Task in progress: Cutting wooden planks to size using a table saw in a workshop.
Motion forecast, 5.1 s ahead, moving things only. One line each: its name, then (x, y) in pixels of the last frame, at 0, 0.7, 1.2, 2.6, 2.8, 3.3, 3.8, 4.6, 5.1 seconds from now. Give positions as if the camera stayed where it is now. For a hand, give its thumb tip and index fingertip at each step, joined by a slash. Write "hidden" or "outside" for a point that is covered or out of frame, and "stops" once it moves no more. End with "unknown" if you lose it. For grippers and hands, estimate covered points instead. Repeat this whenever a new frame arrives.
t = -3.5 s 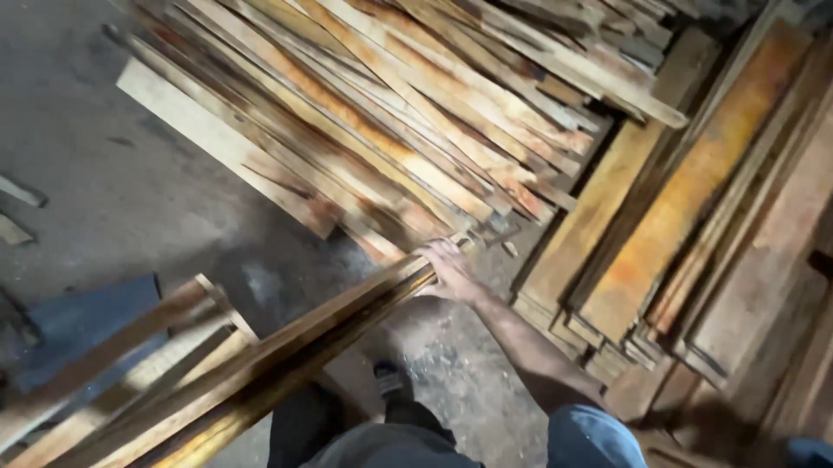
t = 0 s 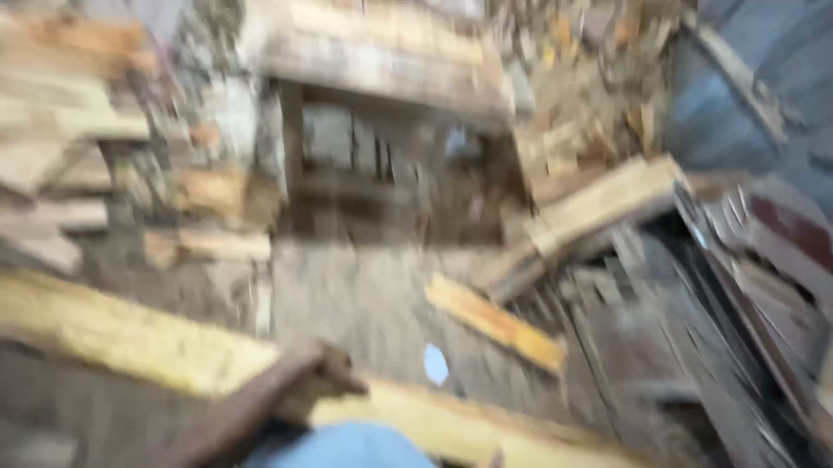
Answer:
bundle of long yellow planks: (299, 386) (340, 92) (400, 51) outside outside outside (430, 43) outside (351, 26)
short speckled plank: (384, 29) (384, 29) (384, 29) (414, 103) (413, 110) (412, 122) stops
left hand: (360, 376)/(338, 371) (395, 117)/(378, 127) (387, 64)/(378, 78) (366, 95)/(364, 74) (363, 94)/(360, 71) (405, 88)/(400, 56) (380, 93)/(390, 71) (403, 92)/(399, 66) (397, 89)/(399, 59)

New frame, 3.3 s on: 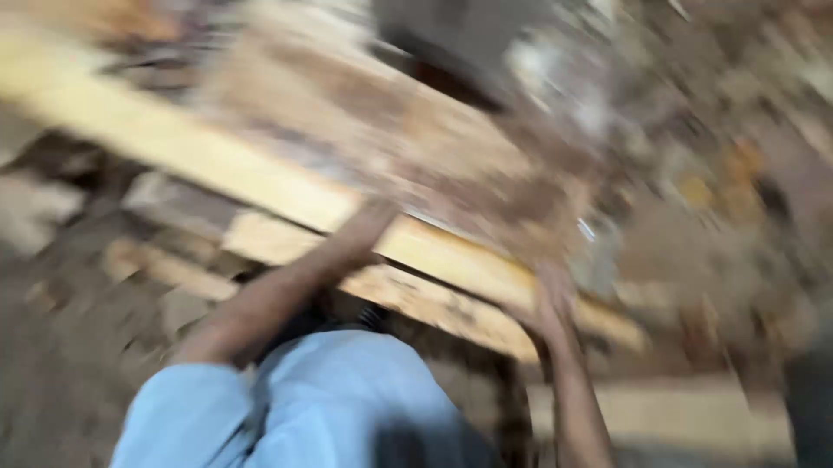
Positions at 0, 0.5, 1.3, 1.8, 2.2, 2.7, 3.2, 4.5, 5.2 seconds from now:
bundle of long yellow planks: (286, 189) (436, 242) (416, 221) (291, 187) (289, 183) (289, 178) (281, 180) (266, 125) (380, 157)
left hand: (380, 270)/(397, 211) (366, 223)/(397, 190) (381, 263)/(404, 204) (379, 248)/(407, 195) (380, 250)/(406, 194) (382, 245)/(405, 189) (382, 254)/(405, 191) (254, 169)/(264, 120) (391, 225)/(411, 164)
right hand: (515, 318)/(543, 269) (508, 308)/(543, 257) (528, 337)/(561, 295) (538, 306)/(562, 272) (547, 313)/(578, 279) (553, 311)/(581, 261) (551, 321)/(567, 267) (517, 281)/(527, 232) (430, 242)/(460, 187)

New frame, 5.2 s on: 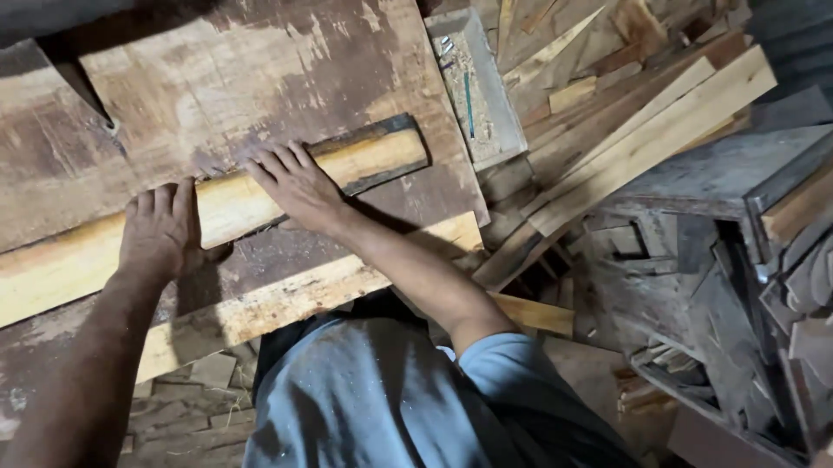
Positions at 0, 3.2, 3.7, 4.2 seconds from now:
bundle of long yellow planks: (78, 266) outside outside outside
right hand: (287, 227)/(250, 156) outside outside (10, 201)/outside

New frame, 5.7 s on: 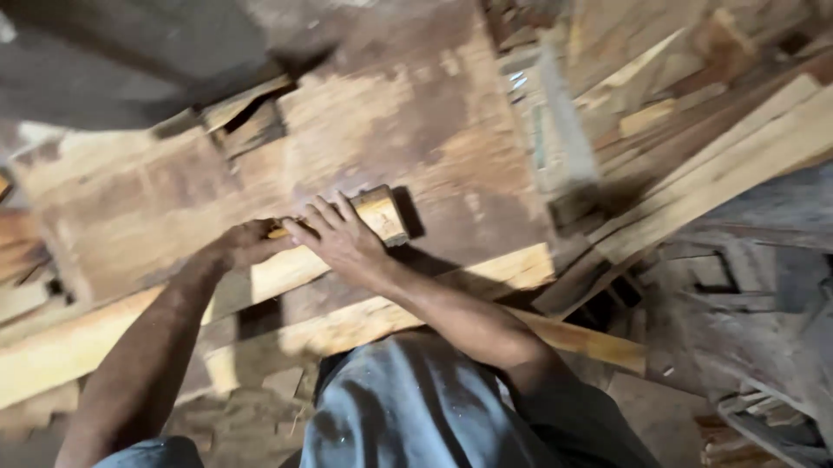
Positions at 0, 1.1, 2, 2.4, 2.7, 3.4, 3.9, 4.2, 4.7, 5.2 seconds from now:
bundle of long yellow planks: (91, 341) (213, 284) (242, 252) stops
short speckled plank: (384, 316) (384, 316) (384, 316) (384, 316) (384, 316) (384, 316) (384, 316) (355, 325) (361, 253) (357, 213)
stack of small bark-edged offcuts: (247, 117) (247, 117) (237, 126) (287, 148) (337, 143) (425, 82) hidden hidden hidden hidden
left hand: (298, 241)/(284, 221) (441, 255)/(416, 209) (344, 348)/(329, 303) (347, 306)/(328, 275) (317, 173)/(297, 178) (407, 108)/(397, 97) (450, 329)/(447, 274) (361, 351)/(340, 293) (354, 299)/(317, 241) (351, 257)/(315, 195)
right hand: (328, 250)/(287, 215) (535, 149)/(530, 141) (273, 99)/(251, 82) (330, 124)/(295, 115) (378, 136)/(356, 115) (471, 83)/(472, 60) (650, 228)/(635, 205) (704, 179)/(712, 145) (598, 107)/(591, 110) (517, 126)/(530, 117)

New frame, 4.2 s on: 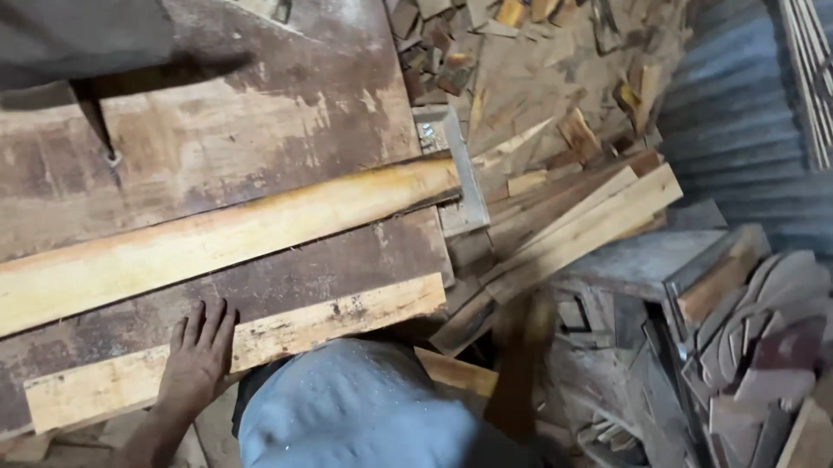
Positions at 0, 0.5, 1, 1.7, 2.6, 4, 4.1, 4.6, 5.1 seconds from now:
bundle of long yellow planks: (150, 257) (150, 257) (150, 257) (150, 257) outside outside outside outside outside
short speckled plank: (241, 348) (260, 266) (261, 227) (265, 216) (239, 234) (245, 234) (244, 239) (243, 239) (203, 250)
left hand: (245, 378)/(229, 311) (246, 314)/(211, 248) (249, 270)/(217, 201) (182, 283)/(132, 212) (93, 318)/(52, 238) (106, 310)/(51, 247) (106, 309)/(54, 246) (89, 318)/(31, 258) outside
right hand: (563, 229)/(569, 204) (490, 160)/(485, 162) (426, 168)/(438, 162) (422, 167)/(428, 156) (425, 181)/(435, 167) (427, 187)/(460, 165) (427, 190)/(460, 166) (173, 317)/(132, 246) (161, 303)/(118, 241)

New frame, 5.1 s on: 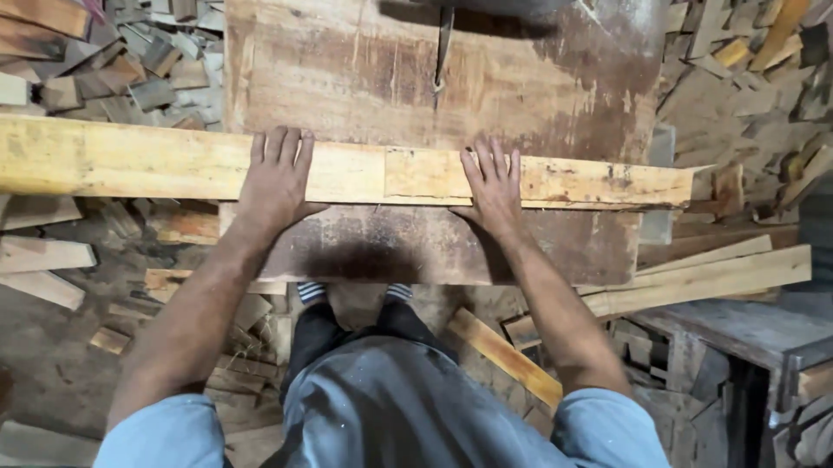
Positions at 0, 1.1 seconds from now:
bundle of long yellow planks: (306, 169) (377, 107)
short speckled plank: (536, 181) (593, 120)
left hand: (328, 209)/(307, 131) (392, 147)/(378, 68)
right hand: (453, 211)/(465, 150) (504, 154)/(526, 87)

